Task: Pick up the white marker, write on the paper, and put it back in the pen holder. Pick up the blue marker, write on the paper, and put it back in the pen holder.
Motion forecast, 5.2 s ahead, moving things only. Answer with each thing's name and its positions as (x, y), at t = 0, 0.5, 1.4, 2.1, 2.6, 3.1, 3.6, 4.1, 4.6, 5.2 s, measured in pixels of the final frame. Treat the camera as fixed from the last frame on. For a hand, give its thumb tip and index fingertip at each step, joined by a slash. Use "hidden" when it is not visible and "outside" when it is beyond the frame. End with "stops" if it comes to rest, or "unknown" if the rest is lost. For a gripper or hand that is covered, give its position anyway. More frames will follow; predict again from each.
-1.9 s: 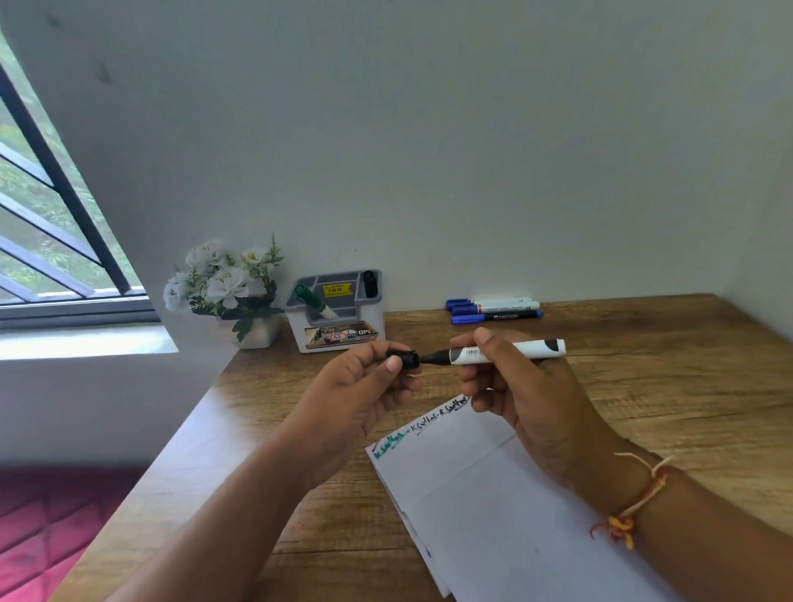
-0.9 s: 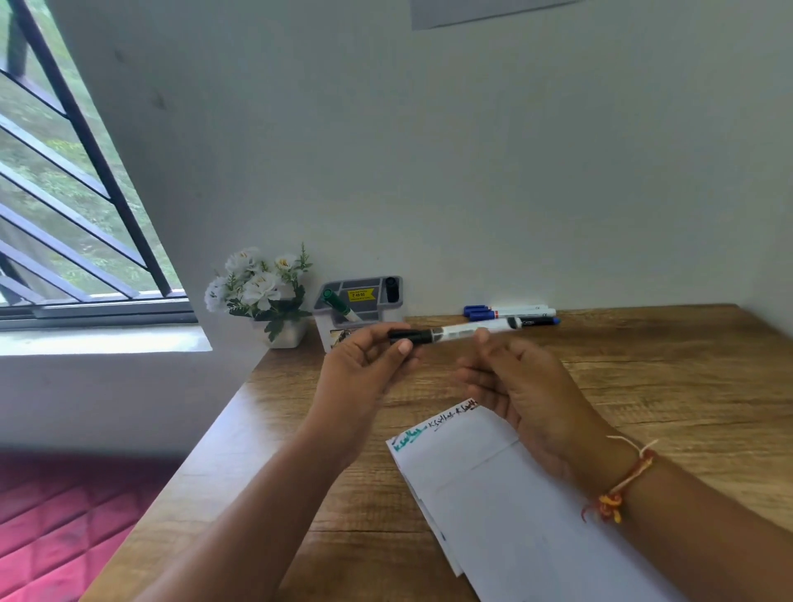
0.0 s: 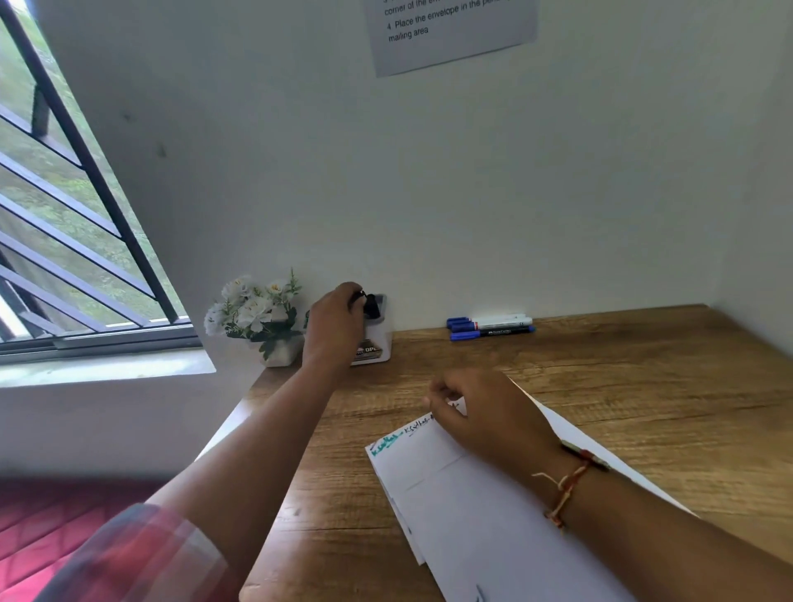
slim black marker with blue cap: (492, 331) (492, 331) (459, 346) (478, 382) (479, 380) (522, 350) (493, 383) (480, 383) (482, 393) (485, 386)
left hand: (359, 298)/(362, 295) (459, 354)/(453, 330) (421, 377)/(429, 373) (428, 402)/(442, 389) (416, 392)/(435, 387) (397, 381)/(410, 370) (402, 391)/(406, 380) (421, 423)/(414, 405) (427, 450)/(427, 412) (427, 450)/(429, 408)
right hand: (425, 392)/(427, 395) (435, 394)/(443, 399) (431, 360)/(429, 388) (423, 368)/(420, 395) (433, 371)/(415, 390) (479, 327)/(448, 355) (458, 371)/(452, 381) (443, 373)/(437, 386) (443, 407)/(441, 405) (447, 402)/(444, 403)

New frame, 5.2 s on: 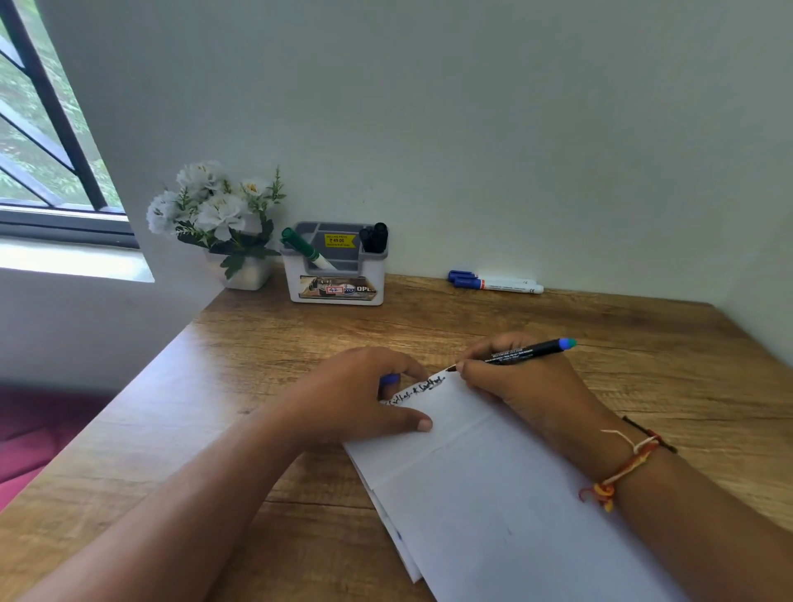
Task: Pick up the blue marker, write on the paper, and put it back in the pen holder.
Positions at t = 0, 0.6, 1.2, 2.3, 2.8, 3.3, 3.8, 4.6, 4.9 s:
slim black marker with blue cap: (514, 356) (505, 359) (511, 355) (512, 353) (510, 354) (514, 349) (516, 348) (546, 327) (543, 327)
left hand: (432, 418)/(435, 370) (431, 419)/(435, 373) (431, 419)/(434, 372) (431, 418)/(432, 373) (430, 418)/(432, 373) (430, 418)/(433, 375) (433, 419)/(434, 374) (394, 343)/(416, 324) (421, 362)/(424, 335)
right hand: (460, 367)/(458, 367) (459, 372)/(456, 371) (465, 370)/(460, 371) (467, 369)/(463, 367) (468, 367)/(463, 365) (472, 364)/(468, 365) (475, 364)/(469, 365) (497, 314)/(480, 315) (487, 314)/(473, 321)

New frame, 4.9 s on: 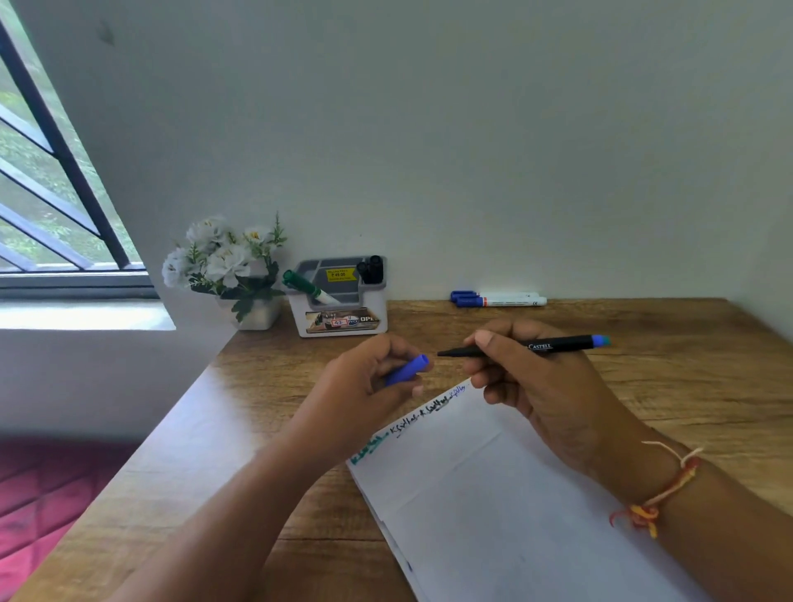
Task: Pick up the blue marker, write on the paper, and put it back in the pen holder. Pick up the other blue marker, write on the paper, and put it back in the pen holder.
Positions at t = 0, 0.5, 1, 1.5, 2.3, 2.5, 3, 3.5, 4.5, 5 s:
slim black marker with blue cap: (525, 348) (489, 366) (474, 367) (356, 299) (327, 275) (320, 294) stops
white marker with blue cap and red band: (501, 302) (501, 302) (501, 302) (501, 302) (501, 302) (501, 302) (501, 302) (485, 320) (504, 366) (506, 367)
left hand: (423, 389)/(422, 362) (428, 394)/(433, 373) (427, 392)/(444, 385) (350, 309)/(343, 296) (343, 273)/(318, 255) (395, 298)/(380, 272) (490, 328)/(475, 289) (465, 328)/(455, 320) (446, 401)/(450, 366) (436, 381)/(459, 360)
right hand: (480, 336)/(465, 345) (464, 353)/(443, 365) (457, 358)/(454, 378) (456, 349)/(445, 363) (429, 394)/(423, 397) (439, 376)/(436, 385) (461, 378)/(458, 388) (458, 377)/(465, 392) (458, 351)/(441, 368) (458, 356)/(443, 370)

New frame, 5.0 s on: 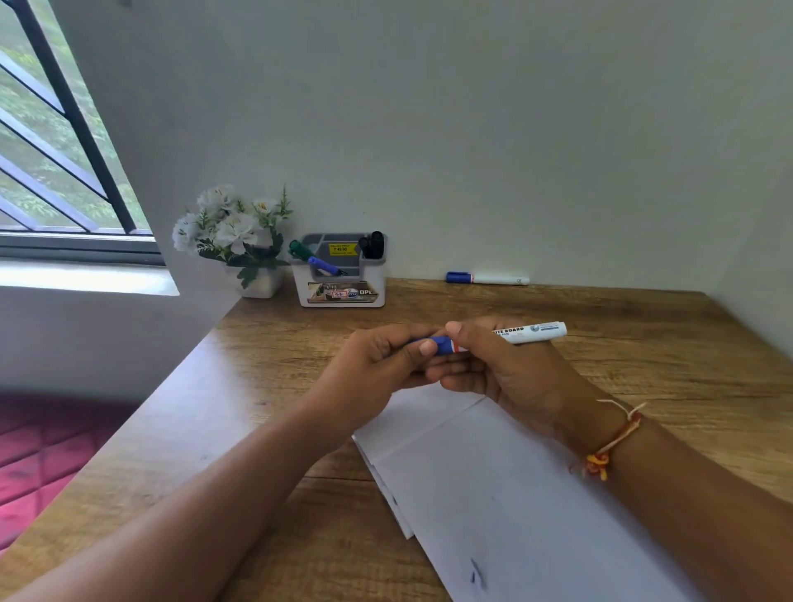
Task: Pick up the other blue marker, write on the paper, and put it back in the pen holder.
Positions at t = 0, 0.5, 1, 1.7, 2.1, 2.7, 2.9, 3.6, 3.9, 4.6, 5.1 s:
white marker with blue cap and red band: (492, 339) (529, 318) (503, 346) (503, 336) (495, 337) (499, 337) (500, 337) (502, 337) (503, 337) (508, 335) (512, 331)
left hand: (428, 346)/(450, 328) (411, 328)/(426, 322) (402, 351)/(413, 356) (437, 398)/(441, 355) stops
right hand: (448, 325)/(434, 337) (484, 293)/(447, 314) (463, 344)/(459, 336) (466, 354)/(463, 352) (455, 355)/(457, 356) (462, 356)/(462, 360) (463, 355)/(464, 359) (465, 354)/(466, 357) (466, 355)/(469, 357) (469, 351)/(469, 352) (472, 349)/(478, 358)

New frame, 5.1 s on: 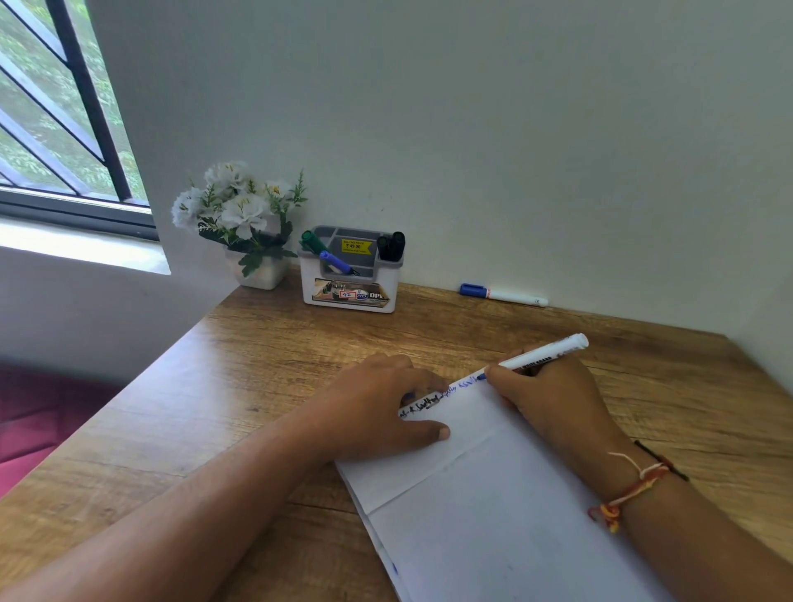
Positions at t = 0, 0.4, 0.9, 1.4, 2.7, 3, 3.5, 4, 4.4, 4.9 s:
white marker with blue cap and red band: (534, 356) (535, 355) (542, 356) (564, 333) (504, 356) (497, 358) (477, 342) (471, 249) (426, 200) (392, 231)
left hand: (451, 421)/(456, 373) (451, 422)/(456, 374) (450, 425)/(457, 374) (432, 360)/(430, 327) (439, 378)/(457, 358) (432, 377)/(452, 358) (420, 362)/(430, 340) (397, 315)/(380, 284) (389, 315)/(383, 292) (394, 320)/(390, 301)
right hand: (491, 373)/(496, 383) (494, 372)/(500, 386) (500, 364)/(501, 373) (519, 318)/(500, 318) (495, 343)/(475, 355) (490, 352)/(467, 355) (500, 336)/(489, 325) (464, 260)/(465, 254) (423, 203)/(426, 203) (421, 212)/(425, 217)

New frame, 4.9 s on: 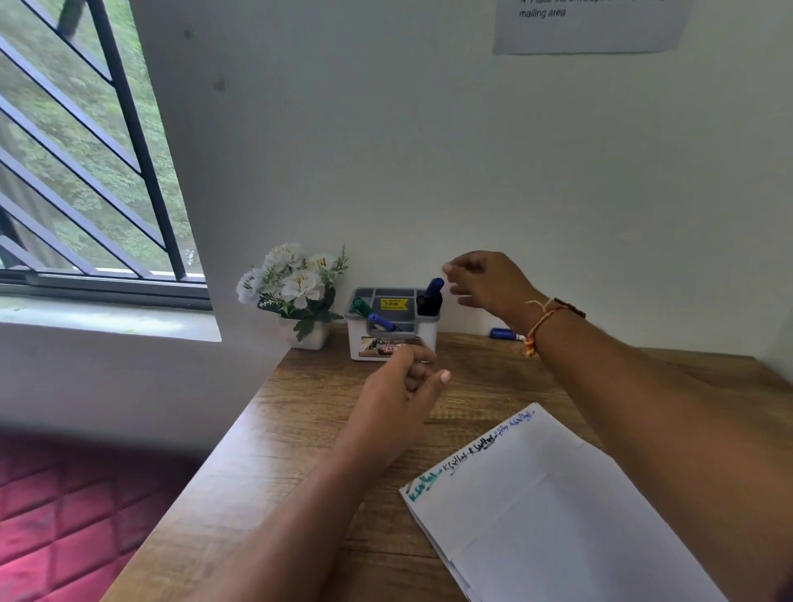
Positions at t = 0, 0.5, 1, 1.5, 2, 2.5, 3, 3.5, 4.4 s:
white marker with blue cap: (506, 334) (528, 339) (518, 324) (534, 430) (591, 419) (610, 403) (544, 440) (494, 496) (488, 501)
left hand: (445, 373)/(438, 355) (452, 384)/(447, 368) (462, 382)/(456, 372) (482, 405)/(476, 408) (468, 396)/(466, 383) (440, 409)/(450, 406) (441, 479)/(446, 461) (432, 496)/(443, 464) (428, 494)/(441, 463)
right hand: (452, 271)/(455, 274) (510, 347)/(512, 330) (497, 327)/(495, 323) (491, 422)/(479, 417) (539, 395)/(519, 370) (558, 395)/(535, 381) (488, 437)/(468, 453) (447, 512)/(440, 500) (449, 505)/(447, 509)

